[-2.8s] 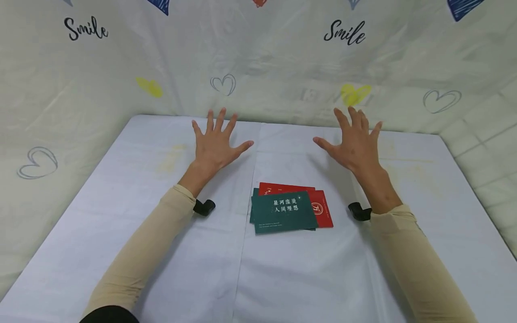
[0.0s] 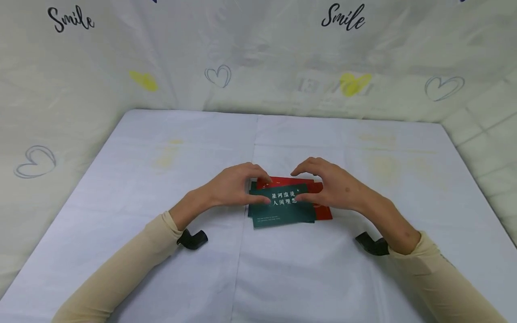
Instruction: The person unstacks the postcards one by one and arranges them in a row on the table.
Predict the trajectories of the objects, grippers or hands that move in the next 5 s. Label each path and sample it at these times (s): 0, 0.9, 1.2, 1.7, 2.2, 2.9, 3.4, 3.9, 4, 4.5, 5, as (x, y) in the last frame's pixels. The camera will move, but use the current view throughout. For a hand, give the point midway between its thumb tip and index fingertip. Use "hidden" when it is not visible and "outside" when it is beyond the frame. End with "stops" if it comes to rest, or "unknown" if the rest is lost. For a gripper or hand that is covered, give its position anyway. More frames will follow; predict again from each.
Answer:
green postcard with white Chinese text: (282, 205) (282, 206) (281, 206) (281, 204) (281, 199) (279, 186) (274, 180) (272, 174) (271, 173) (268, 166) (265, 163)
left hand: (277, 195) (278, 207) (278, 208) (277, 209) (276, 203) (271, 193) (266, 187) (261, 181) (260, 179) (254, 171) (250, 167)
right hand: (301, 189) (296, 211) (297, 212) (296, 208) (296, 202) (297, 192) (299, 188) (296, 181) (295, 179) (292, 174) (289, 171)

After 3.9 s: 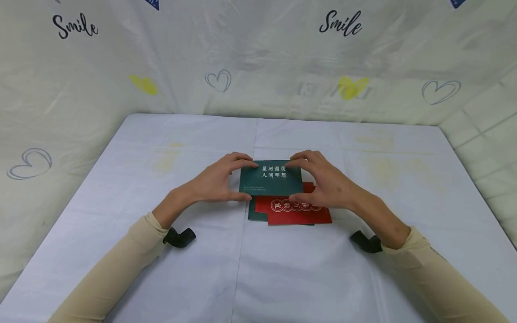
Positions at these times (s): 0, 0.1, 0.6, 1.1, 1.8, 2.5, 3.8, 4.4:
green postcard with white Chinese text: (271, 177) (271, 176) (268, 169) (264, 166) (259, 158) (256, 155) (250, 150) (246, 147)
left hand: (261, 184) (260, 181) (254, 174) (250, 169) (244, 163) (241, 160) (234, 155) (229, 150)
right hand: (296, 184) (295, 182) (292, 177) (288, 173) (287, 161) (284, 159) (273, 152) (269, 150)

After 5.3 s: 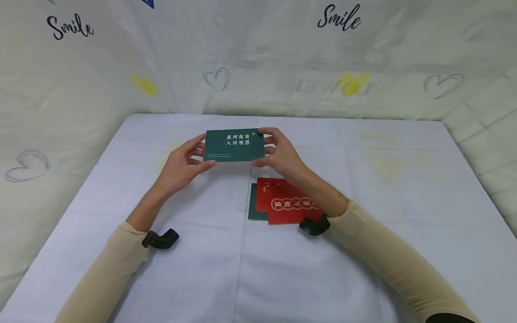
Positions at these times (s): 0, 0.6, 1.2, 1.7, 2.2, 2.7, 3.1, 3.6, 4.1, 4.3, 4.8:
green postcard with white Chinese text: (234, 144) (228, 143) (221, 140) (216, 139) (208, 138) (199, 138) (192, 140) (187, 141) (182, 144) (179, 145) (173, 145)
left hand: (218, 148) (211, 147) (203, 145) (198, 144) (190, 141) (182, 140) (176, 143) (170, 144) (165, 147) (162, 147) (156, 148)
right hand: (262, 144) (258, 142) (249, 142) (246, 142) (240, 143) (232, 145) (225, 145) (218, 148) (213, 152) (208, 153) (203, 155)

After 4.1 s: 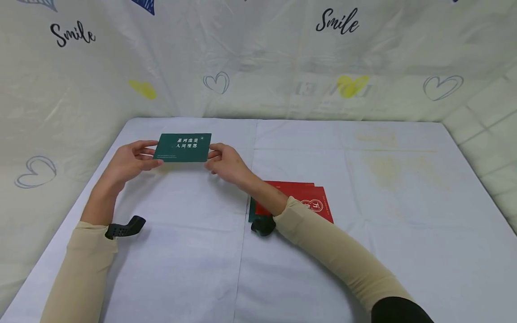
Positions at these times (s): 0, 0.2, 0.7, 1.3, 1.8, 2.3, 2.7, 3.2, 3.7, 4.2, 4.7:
green postcard with white Chinese text: (183, 147) (180, 148) (174, 149) (165, 152) (162, 155) (159, 154) stops
left hand: (166, 150) (163, 150) (157, 151) (149, 154) (147, 156) (143, 157) (142, 158) (141, 158) (141, 156) (154, 146) (189, 148)
right hand: (213, 154) (209, 156) (203, 158) (191, 162) (187, 164) (183, 166) (181, 167) (178, 167) (179, 168) (191, 163) (212, 161)

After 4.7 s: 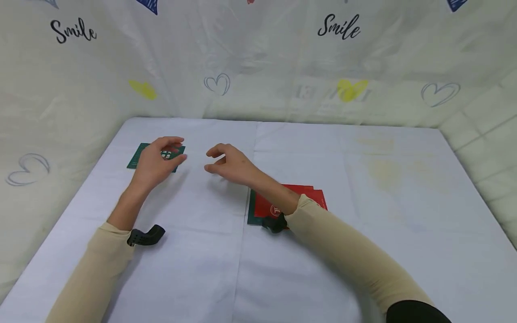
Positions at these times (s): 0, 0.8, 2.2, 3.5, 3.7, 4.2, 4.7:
left hand: (189, 148) (234, 162) (265, 177) (285, 206) (287, 207) (289, 211) (289, 212)
right hand: (212, 161) (249, 160) (300, 167) (315, 199) (314, 202) (314, 211) (315, 211)

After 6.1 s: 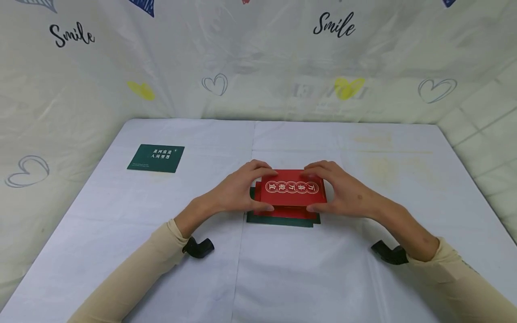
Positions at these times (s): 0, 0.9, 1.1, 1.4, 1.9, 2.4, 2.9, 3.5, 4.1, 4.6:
red postcard with circled characters: (293, 188) (286, 176) (284, 172) (282, 169) (280, 167) (279, 167) (277, 162) (272, 158) (266, 153) (259, 151)
left hand: (282, 192) (275, 180) (273, 178) (272, 175) unknown
right hand: (312, 193) (308, 179) (309, 175) (308, 172) (304, 168) (302, 167) (300, 161) (295, 159) (294, 152) (289, 151)

